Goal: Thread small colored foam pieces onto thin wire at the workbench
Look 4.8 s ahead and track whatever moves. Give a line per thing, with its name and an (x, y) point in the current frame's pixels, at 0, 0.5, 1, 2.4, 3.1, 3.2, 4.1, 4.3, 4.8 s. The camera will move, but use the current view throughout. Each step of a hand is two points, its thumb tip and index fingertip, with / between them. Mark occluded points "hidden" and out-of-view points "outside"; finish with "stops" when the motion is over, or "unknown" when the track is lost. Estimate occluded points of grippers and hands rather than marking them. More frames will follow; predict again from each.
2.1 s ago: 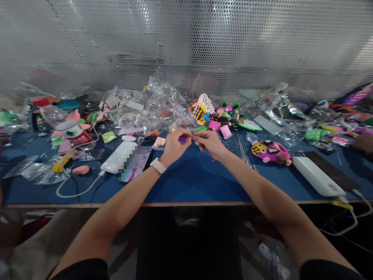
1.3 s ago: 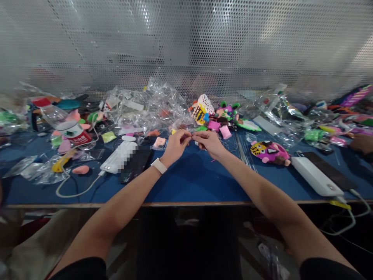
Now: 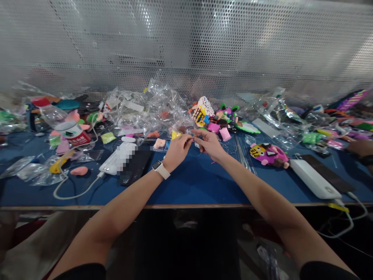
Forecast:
right hand: (192, 138)/(190, 131) (192, 137)/(194, 138) (193, 139)/(195, 138) (195, 140)/(194, 140) (194, 139)/(190, 139) (195, 138)/(191, 139) (194, 138)/(196, 140) stops

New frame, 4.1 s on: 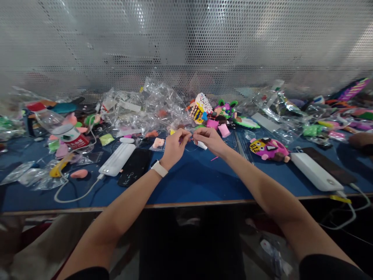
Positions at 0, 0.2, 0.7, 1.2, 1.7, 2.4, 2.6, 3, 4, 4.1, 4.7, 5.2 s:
right hand: (192, 136)/(194, 138) (192, 135)/(195, 137) (192, 138)/(193, 135) (191, 140)/(193, 137) (194, 142)/(195, 139) (197, 142)/(197, 141) (198, 141)/(197, 143) (195, 135)/(195, 136) (189, 135)/(191, 137) (189, 136)/(191, 136) (189, 135)/(193, 136) (191, 133)/(191, 133)

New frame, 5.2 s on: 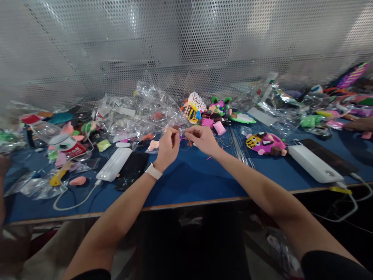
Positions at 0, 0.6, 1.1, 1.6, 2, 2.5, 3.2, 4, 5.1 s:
thin silver wire: (182, 134) (183, 135) (183, 135) (183, 134) (183, 136) (182, 148) (183, 137) stops
left hand: (178, 132)/(179, 135) (180, 136)/(182, 138) (183, 137)/(183, 138) (180, 135)/(180, 137) (180, 136)/(181, 138) (183, 138)/(183, 141) (182, 137)/(182, 140) (182, 137)/(182, 140) (183, 141)/(184, 141)
right hand: (183, 134)/(184, 134) (185, 136)/(185, 138) (183, 132)/(185, 139) (185, 135)/(184, 136) (184, 132)/(186, 135) (182, 132)/(189, 140) (184, 134)/(186, 142) (185, 135)/(187, 143) (188, 141)/(184, 139)

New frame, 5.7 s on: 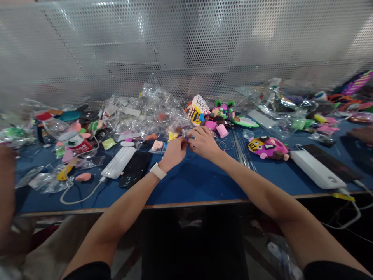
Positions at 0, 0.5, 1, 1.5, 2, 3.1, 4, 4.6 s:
left hand: (185, 143)/(187, 145) (186, 145)/(187, 148) (185, 137)/(186, 141) (184, 136)/(187, 138) (185, 138)/(187, 139) (186, 136)/(188, 136) stops
right hand: (189, 142)/(188, 143) (186, 143)/(188, 146) (190, 133)/(191, 133) (188, 135)/(188, 138) (187, 135)/(190, 139) (188, 134)/(189, 135) stops

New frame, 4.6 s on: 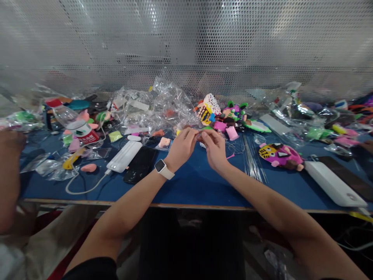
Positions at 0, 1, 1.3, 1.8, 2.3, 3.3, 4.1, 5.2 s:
thin silver wire: (199, 133) (204, 152) (198, 150) (197, 136) (196, 134) (201, 139) (202, 138) (198, 136)
left hand: (197, 135)/(199, 136) (197, 142)/(198, 144) (195, 140)/(197, 143) (197, 137)/(197, 140) (195, 135)/(196, 138) (202, 138)/(200, 145) (203, 138)/(201, 143) (197, 140)/(198, 143)
right hand: (202, 133)/(201, 133) (198, 135)/(203, 142) (199, 134)/(202, 142) (198, 133)/(200, 141) (198, 137)/(199, 134) (202, 139)/(206, 139) (203, 139)/(205, 140) (200, 140)/(198, 138)

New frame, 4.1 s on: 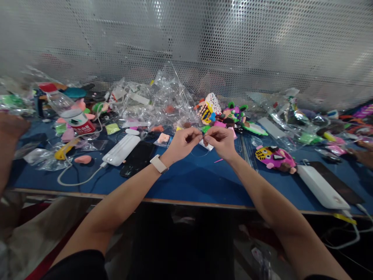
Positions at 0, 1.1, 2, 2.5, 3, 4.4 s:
left hand: (204, 136)/(201, 141) (197, 138)/(197, 140) (204, 141)/(197, 147) (203, 142)/(196, 147) (202, 141)/(197, 147) (196, 139)/(195, 142)
right hand: (204, 137)/(206, 138) (200, 138)/(198, 136) (201, 146)/(202, 142) (202, 143)/(200, 144) (202, 143)/(200, 144) (198, 143)/(199, 141)

